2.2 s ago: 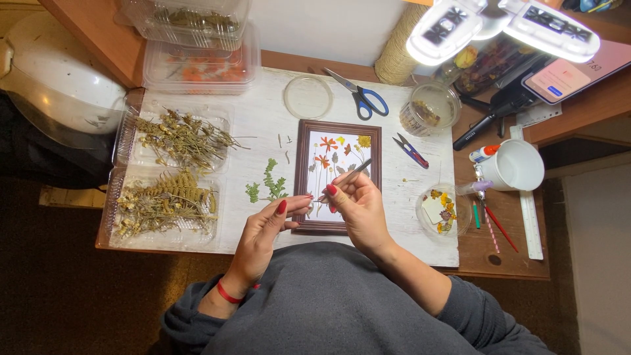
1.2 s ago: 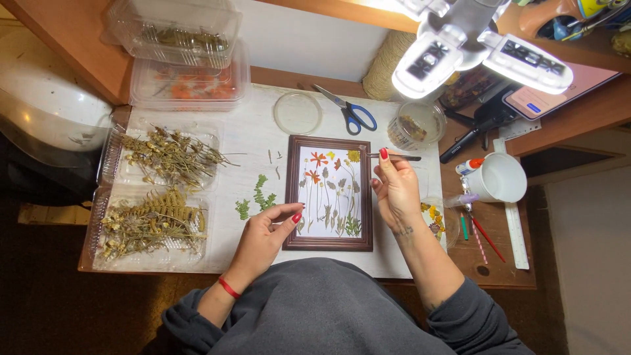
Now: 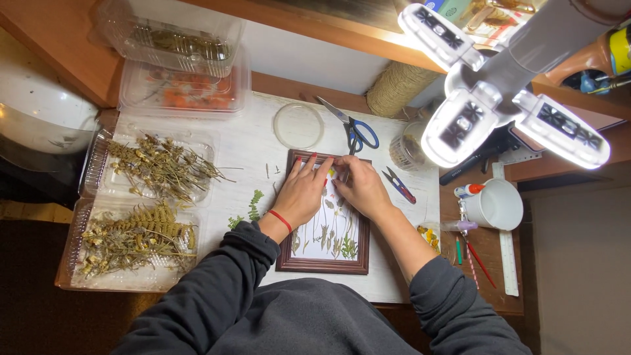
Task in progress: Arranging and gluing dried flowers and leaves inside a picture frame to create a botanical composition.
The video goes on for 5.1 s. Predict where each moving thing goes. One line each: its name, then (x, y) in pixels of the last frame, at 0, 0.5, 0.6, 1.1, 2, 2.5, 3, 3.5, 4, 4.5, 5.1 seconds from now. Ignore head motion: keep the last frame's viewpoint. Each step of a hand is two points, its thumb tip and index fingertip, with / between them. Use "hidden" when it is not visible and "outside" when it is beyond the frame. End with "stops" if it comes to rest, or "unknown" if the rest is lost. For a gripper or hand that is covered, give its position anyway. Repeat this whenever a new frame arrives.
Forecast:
dark metal tweezers: (352, 143) (350, 141) (349, 141) (347, 147) (374, 181) (408, 222) (387, 230) (440, 222) (412, 239) (383, 208) (355, 203)
small yellow dried petal: (331, 172) hidden hidden hidden (333, 199) (333, 219) (341, 229) (322, 221) hidden hidden hidden
left hand: (317, 186)/(328, 158) (319, 184)/(326, 160) (318, 184)/(326, 161) (317, 182)/(326, 159) (323, 201)/(328, 188) (318, 230)/(329, 218) (326, 244)/(340, 232) (310, 233)/(320, 220) (338, 245)/(342, 235) (312, 235)/(320, 225) (310, 235)/(318, 225)
right hand: (337, 183)/(340, 164) (336, 180)/(339, 160) (336, 180)/(338, 159) (338, 184)/(337, 162) (350, 200)/(361, 178) (427, 217)/(398, 217) (402, 219)/(381, 226) (460, 211)/(435, 216) (418, 241)/(413, 231) (372, 248)/(371, 220) (364, 244)/(351, 218)

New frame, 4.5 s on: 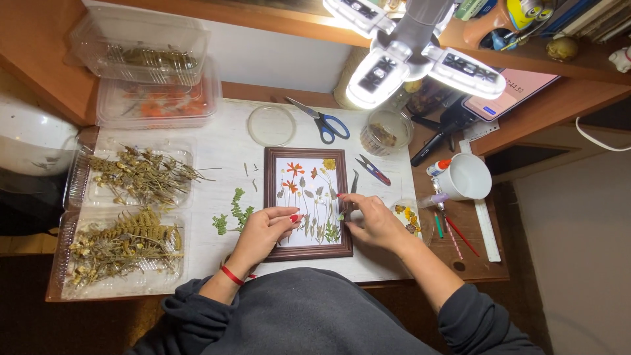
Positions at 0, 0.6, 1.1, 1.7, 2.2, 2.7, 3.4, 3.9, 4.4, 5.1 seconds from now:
dark metal tweezers: (354, 186) (327, 184) (326, 183) (322, 184) (323, 185) (320, 189) (343, 203) stops
small yellow dried petal: hidden hidden hidden hidden hidden (312, 224) (308, 214) stops
left hand: (291, 219)/(298, 211) (288, 220)/(296, 211) (289, 219)/(297, 211) (289, 218)/(297, 211) (299, 214)/(312, 215) (302, 216)/(312, 210) (297, 210)/(304, 198) stops
right hand: (350, 225)/(344, 198) (342, 222)/(325, 199) (342, 223)/(324, 199) (339, 224)/(322, 200) (330, 230)/(317, 197) (319, 234)/(310, 200) (358, 195)/(343, 197) (351, 193)/(339, 196) stops

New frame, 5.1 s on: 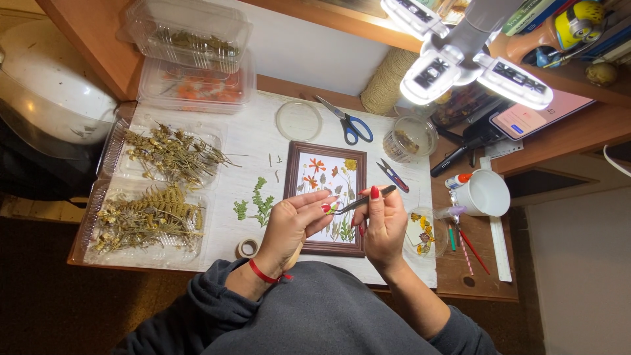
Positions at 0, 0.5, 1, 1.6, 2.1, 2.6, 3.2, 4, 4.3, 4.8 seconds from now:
dark metal tweezers: (365, 200) (365, 199) (362, 206) (380, 201) (382, 200) (369, 205) (364, 203) (369, 185) (363, 193) (356, 188)
small yellow dried petal: (332, 207) (332, 205) (327, 200) (328, 203) (329, 206) (336, 208) (343, 226) (343, 197) (333, 198) (330, 199)
left hand: (321, 206)/(329, 193) (324, 208)/(330, 187) (319, 204)/(323, 180) (319, 205)/(320, 176) (320, 208)/(324, 180) (325, 212)/(322, 184) (337, 255)/(344, 247) (322, 208)/(323, 201) (322, 205)/(323, 204) (320, 201)/(319, 202)
right hand: (376, 193)/(365, 196) (377, 192)/(367, 193) (355, 205)/(355, 204) (382, 197)/(373, 201) (382, 197)/(373, 200) (376, 198)/(364, 202) (350, 220)/(342, 220) (350, 192)/(350, 197) (342, 197)/(340, 199) (338, 199)/(338, 201)

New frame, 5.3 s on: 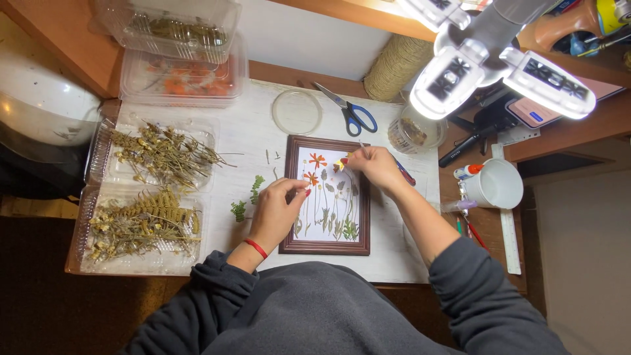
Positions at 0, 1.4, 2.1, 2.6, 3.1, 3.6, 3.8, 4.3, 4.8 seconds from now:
dark metal tweezers: (363, 149) hidden hidden hidden hidden hidden hidden hidden (362, 249)
left hand: (305, 191)/(306, 186) (330, 178)/(331, 158) (332, 180)/(331, 159) (309, 178)/(300, 149) (290, 211)/(282, 183) (291, 213)/(285, 187) (291, 213)/(285, 187) (248, 227)/(247, 213) (256, 272)/(252, 247)
right hand: (349, 165)/(349, 167) (341, 154)/(343, 156) (339, 153)/(343, 154) (345, 151)/(351, 150) (332, 180)/(327, 160) (330, 181)/(328, 160) (330, 182)/(328, 159) (385, 173)/(379, 181) (362, 221)/(339, 232)

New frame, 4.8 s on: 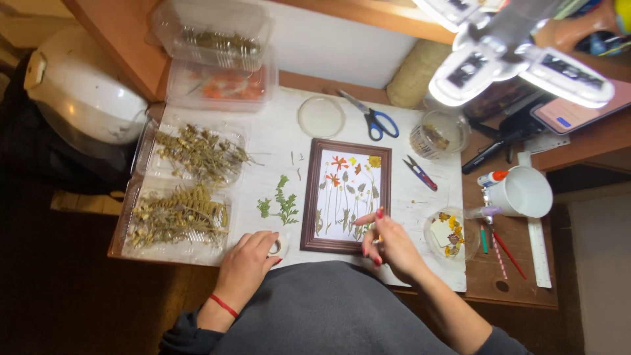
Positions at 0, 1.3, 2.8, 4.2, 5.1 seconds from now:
dark metal tweezers: (380, 242) (344, 234) (332, 238) (359, 233) (395, 163)
small roll of white tape: (274, 247) (309, 245) (306, 240) (332, 252) (334, 245)
left hand: (278, 259)/(275, 236) (310, 258)/(315, 234) (305, 250)/(310, 224) (335, 264)/(339, 240) (335, 258)/(338, 239)
right hand: (380, 214)/(358, 225) (313, 252)/(315, 235) (310, 255)/(311, 252) (341, 258)/(346, 251) (393, 181)/(393, 173)

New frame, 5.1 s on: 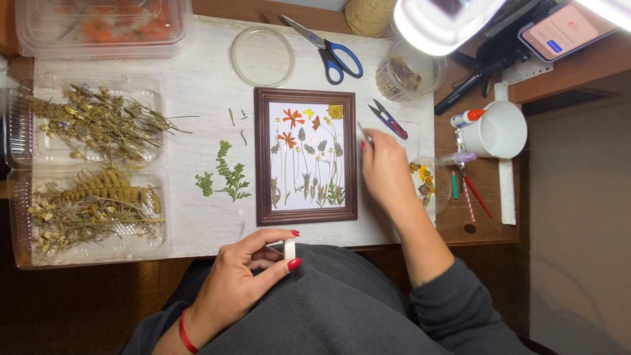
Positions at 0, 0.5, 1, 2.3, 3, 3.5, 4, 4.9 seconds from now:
small roll of white tape: (289, 249) (290, 249) (290, 246) (290, 240) (288, 243) (292, 248) (291, 247) (285, 235)
red and blue thread snips: (389, 120) (389, 120) (389, 115) (315, 235) (305, 237) (299, 243) (296, 242) (293, 238)
left hand: (293, 263)/(296, 236) (292, 263)/(295, 238) (292, 263)/(296, 235) (290, 254)/(296, 227) (290, 256)/(294, 229) (292, 260)/(299, 234) (292, 259)/(299, 233) (287, 253)/(287, 215)
right hand: (367, 144)/(367, 132) (373, 129)/(381, 126) (396, 127)/(398, 117) (320, 231)/(325, 226) (312, 234)/(319, 226) (308, 241)/(314, 230) (306, 239)/(313, 230) (299, 240)/(307, 221)

